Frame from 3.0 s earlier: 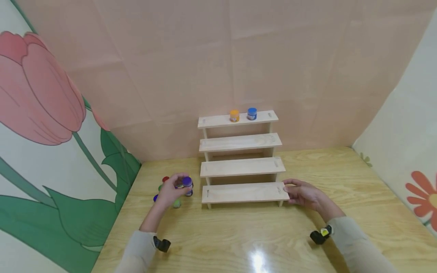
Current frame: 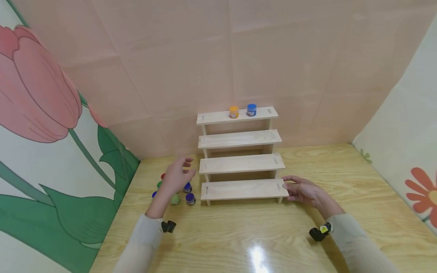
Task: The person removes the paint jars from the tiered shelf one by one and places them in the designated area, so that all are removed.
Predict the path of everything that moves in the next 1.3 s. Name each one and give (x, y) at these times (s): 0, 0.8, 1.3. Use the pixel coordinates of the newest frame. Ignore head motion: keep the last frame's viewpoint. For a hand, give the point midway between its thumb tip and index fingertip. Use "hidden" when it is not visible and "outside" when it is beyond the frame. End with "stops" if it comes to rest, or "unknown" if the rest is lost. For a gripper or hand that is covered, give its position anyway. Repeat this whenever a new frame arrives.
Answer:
left hand: (203, 165) (220, 131) (229, 119)

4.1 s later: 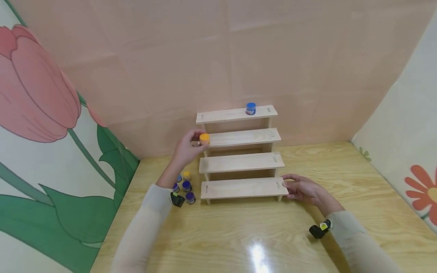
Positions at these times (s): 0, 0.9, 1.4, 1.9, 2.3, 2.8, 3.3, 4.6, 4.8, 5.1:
orange-lidded paint jar: (204, 140) (178, 162) (168, 173) (161, 183) (163, 191) (172, 199) (178, 204) (186, 212) stops
left hand: (215, 139) (188, 162) (178, 171) (171, 181) (172, 189) (181, 198) (188, 203) (196, 211) (194, 202) (192, 183)

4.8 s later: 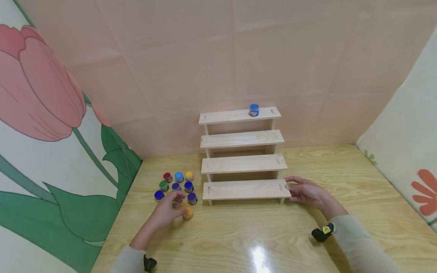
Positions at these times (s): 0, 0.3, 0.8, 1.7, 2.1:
left hand: (195, 203) (194, 184) (206, 158) (231, 127) (241, 114)

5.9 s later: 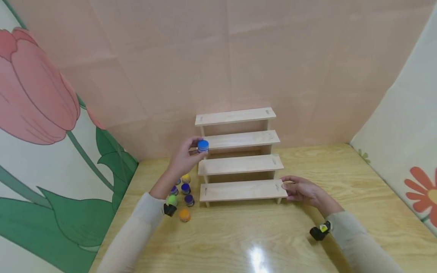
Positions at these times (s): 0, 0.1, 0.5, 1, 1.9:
blue-lidded paint jar: (203, 147) (200, 151) (187, 164) (177, 178) (166, 204)
left hand: (213, 146) (210, 149) (196, 163) (187, 177) (175, 203)

